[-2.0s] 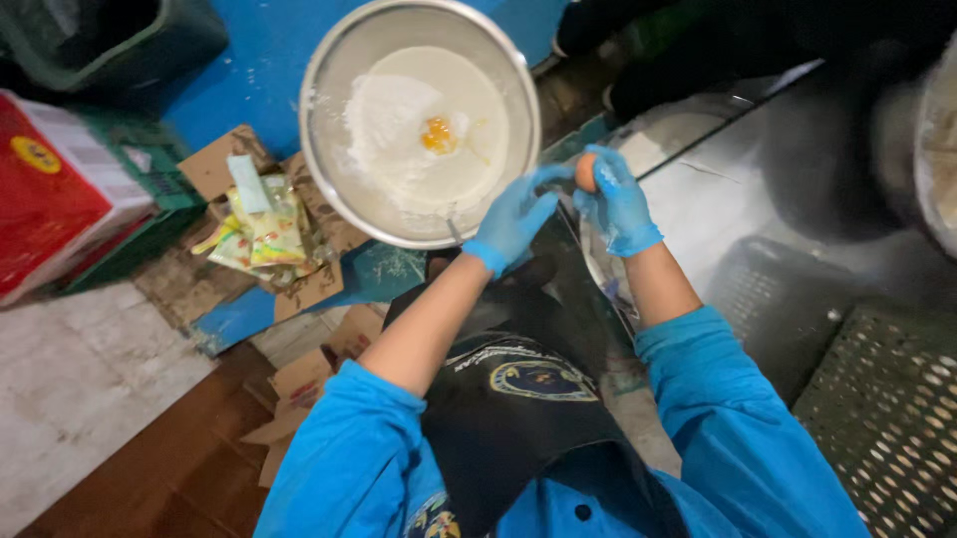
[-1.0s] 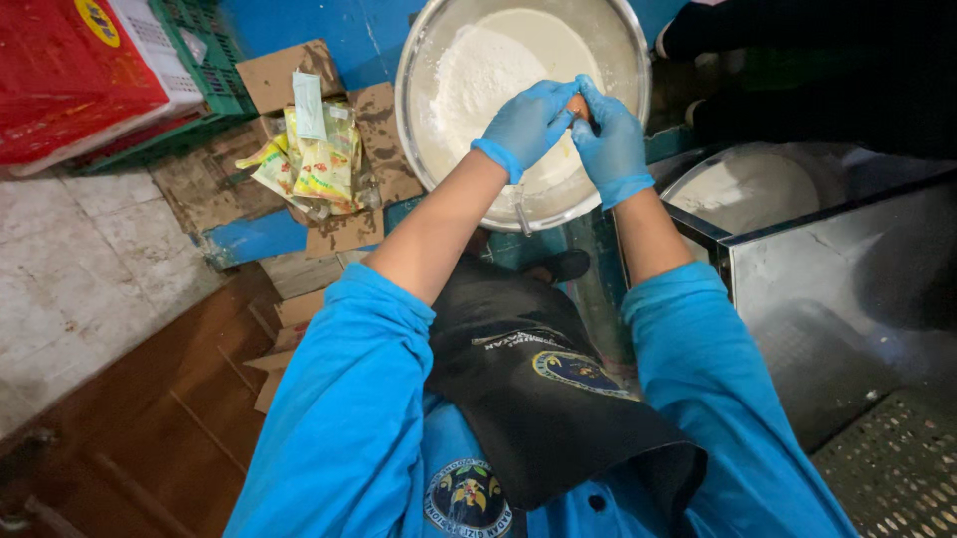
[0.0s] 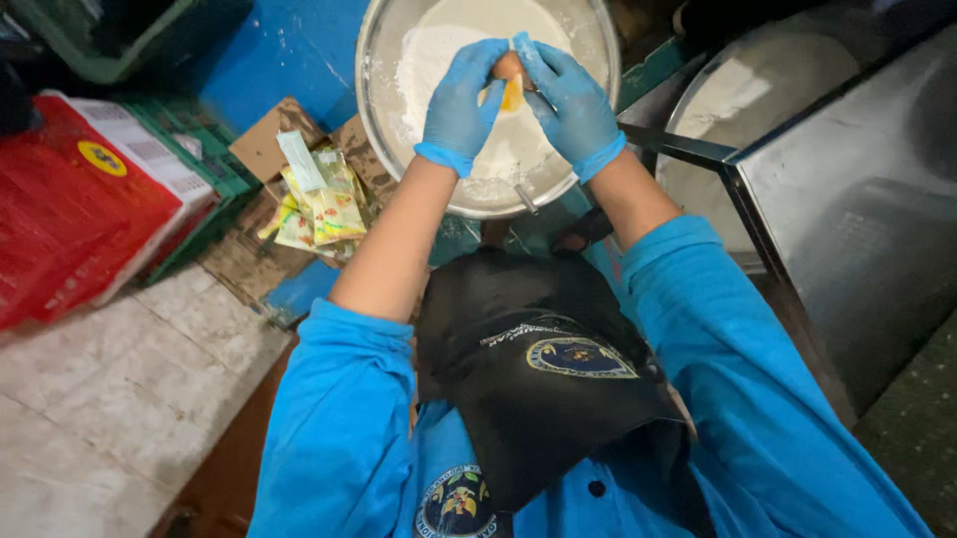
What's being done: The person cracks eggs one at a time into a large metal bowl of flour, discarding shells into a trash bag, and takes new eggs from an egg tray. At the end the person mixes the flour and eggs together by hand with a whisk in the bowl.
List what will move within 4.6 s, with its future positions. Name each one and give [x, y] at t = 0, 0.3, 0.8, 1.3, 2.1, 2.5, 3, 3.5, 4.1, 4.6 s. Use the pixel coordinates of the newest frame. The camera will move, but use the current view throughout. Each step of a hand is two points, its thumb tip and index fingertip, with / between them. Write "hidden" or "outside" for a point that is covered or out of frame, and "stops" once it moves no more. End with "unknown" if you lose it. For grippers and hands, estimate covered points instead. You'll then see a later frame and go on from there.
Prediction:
brown egg: [508, 66] [538, 64] [634, 214] [648, 408] hidden hidden hidden hidden hidden hidden
left hand: [500, 82]/[502, 40] [527, 84]/[520, 49] [505, 105]/[507, 75] [520, 121]/[515, 105] outside outside outside outside [588, 186]/[573, 185] outside
right hand: [531, 94]/[519, 41] [532, 96]/[549, 31] [649, 205]/[647, 195] [648, 396]/[656, 396] outside outside outside outside outside outside

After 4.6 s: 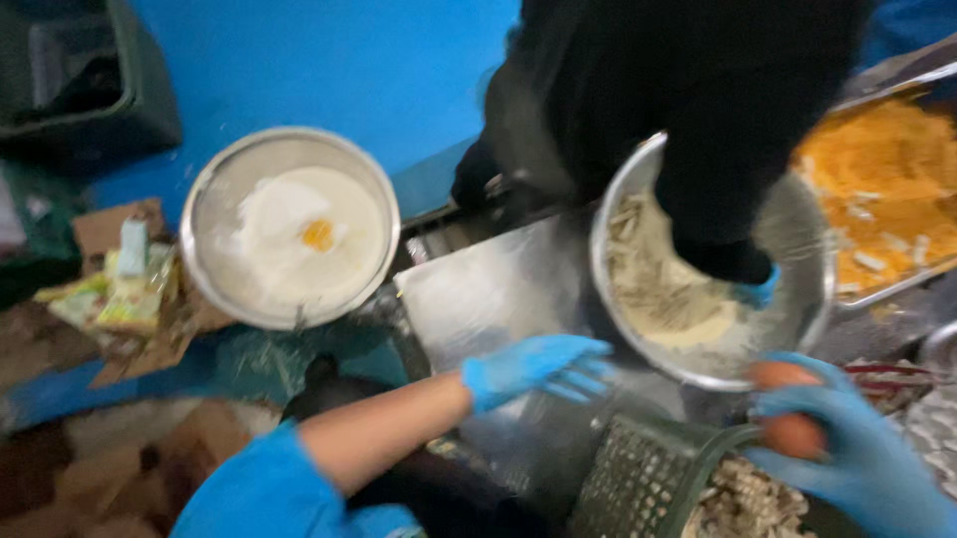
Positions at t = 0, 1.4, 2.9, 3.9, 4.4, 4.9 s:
brown egg: [783, 377] [399, 264] [244, 198] [235, 185] [234, 182] [325, 310]
brown egg: [792, 435] hidden hidden hidden [216, 186] [231, 226]
left hand: [572, 351]/[598, 351] [294, 268]/[301, 278] [250, 203]/[261, 203] [235, 194]/[252, 176] [237, 191]/[240, 174] [250, 210]/[257, 217]
right hand: [760, 460]/[762, 407] [389, 262]/[404, 247] [250, 211]/[245, 176] [254, 198]/[235, 168] [238, 206]/[240, 168] [319, 311]/[341, 296]

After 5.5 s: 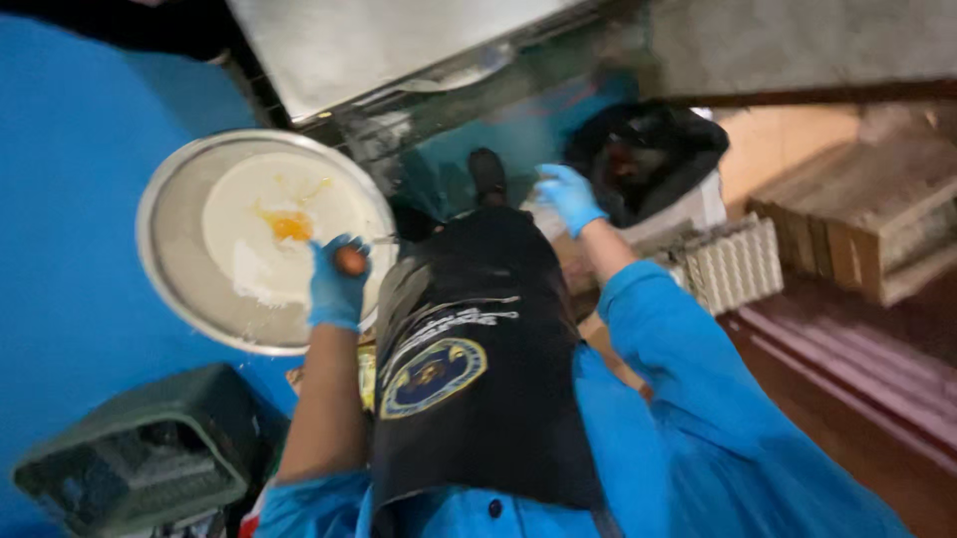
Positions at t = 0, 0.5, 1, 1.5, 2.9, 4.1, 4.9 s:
brown egg: [350, 262] [340, 120] [259, 53] [286, 241] [198, 293] hidden hidden
left hand: [308, 233]/[344, 229] [300, 184]/[310, 153] [342, 208]/[352, 191] [264, 257]/[259, 234] [214, 292]/[190, 276] [320, 310]/[320, 305] [307, 175]/[310, 172]
right hand: [533, 173]/[529, 151] [336, 137]/[314, 102] [261, 69]/[215, 46] [281, 240]/[279, 238] [211, 266]/[165, 288] [534, 151]/[536, 138] outside

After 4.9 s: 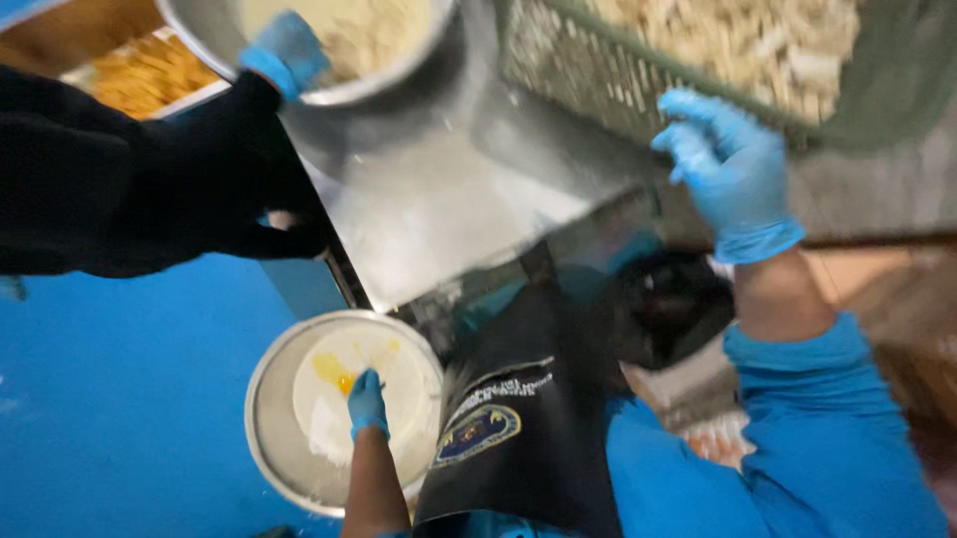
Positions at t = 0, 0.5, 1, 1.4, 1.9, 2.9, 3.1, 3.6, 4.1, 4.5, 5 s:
left hand: [370, 360]/[372, 355] [359, 166]/[356, 162] outside outside outside outside outside outside outside outside outside
right hand: [680, 137]/[673, 108] outside outside outside outside outside outside outside outside outside outside

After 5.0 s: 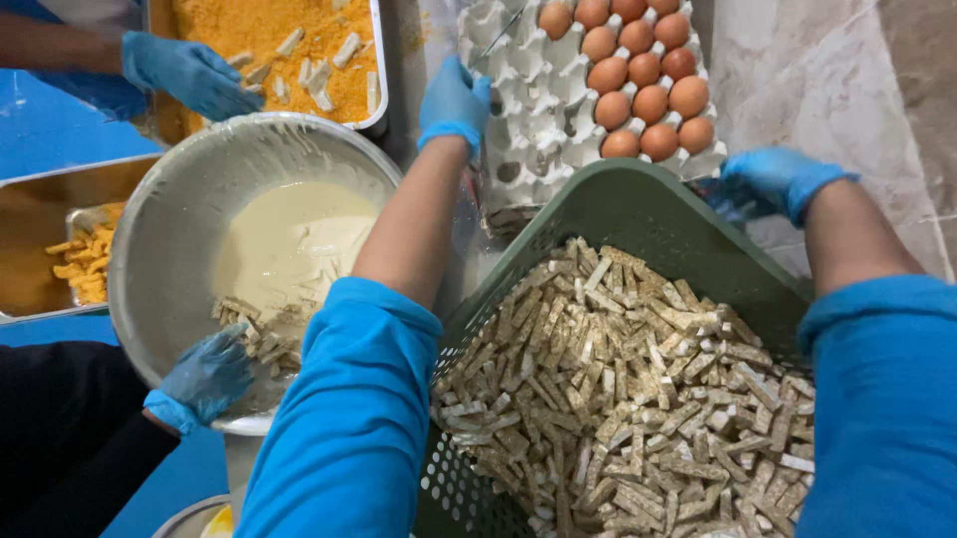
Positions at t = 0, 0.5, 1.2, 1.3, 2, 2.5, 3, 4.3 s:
gray cardboard egg tray: [586, 87] [592, 102] [592, 104] [592, 105] [568, 114] [570, 121] [570, 128] outside
gray-green tie string: [498, 36] [474, 66] hidden hidden hidden hidden hidden hidden
left hand: [484, 77]/[466, 78] [441, 55]/[444, 58] [499, 18]/[494, 34] [502, 19]/[494, 34] [512, 38]/[502, 45] [482, 44]/[474, 49] [449, 64]/[444, 36] outside
right hand: [713, 178]/[700, 181] [699, 114]/[691, 125] [681, 127]/[676, 117] [677, 131]/[673, 121] [672, 150]/[692, 108] [672, 150]/[690, 94] [681, 139]/[686, 116] outside

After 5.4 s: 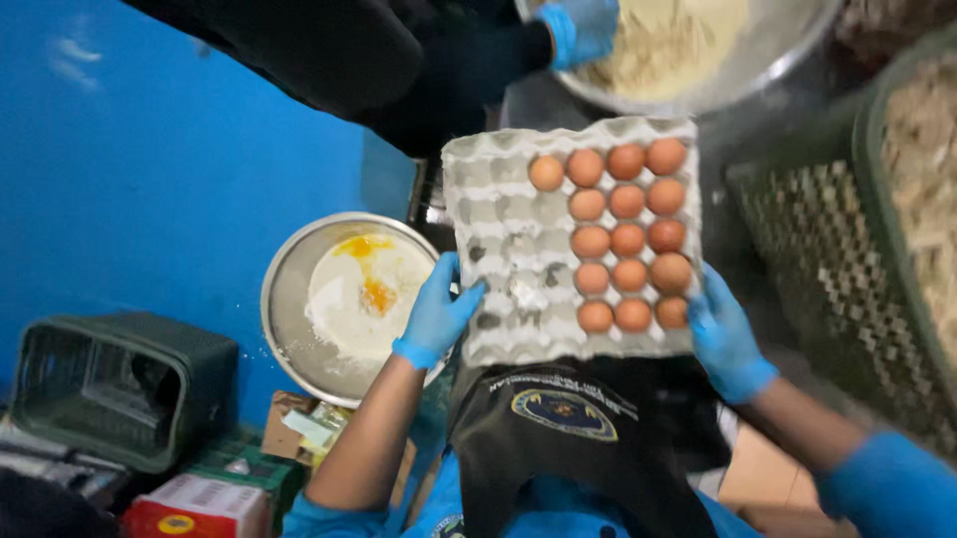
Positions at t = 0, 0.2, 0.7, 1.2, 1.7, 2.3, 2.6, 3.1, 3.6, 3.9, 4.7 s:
gray cardboard egg tray: [573, 242] [560, 253] [576, 217] stops
brown egg: [673, 312] [673, 312] [673, 312] [646, 325] [638, 337] [454, 325] [435, 306] [411, 282] [298, 434] [310, 435] [225, 405]
brown egg: [595, 315] [595, 315] [595, 315] [595, 304] [570, 344] [478, 390] [419, 423] [366, 432] hidden hidden hidden
left hand: [485, 285]/[477, 261] [490, 273]/[482, 250] [557, 284]/[544, 258] [598, 291]/[598, 282] [559, 301]/[571, 292] [494, 333]/[504, 329] [446, 363]/[455, 363] [408, 360]/[419, 361] [369, 387]/[367, 364] [375, 391]/[378, 375] [302, 350]/[306, 350]
right hand: [693, 293]/[691, 259] [652, 297]/[652, 274] [656, 285]/[680, 262] [642, 315]/[638, 301] [639, 320]/[631, 292] [485, 282]/[477, 259] [446, 257]/[426, 240] [452, 250]/[439, 235] [374, 380]/[369, 370] [383, 392]/[361, 368] [316, 351]/[276, 341]

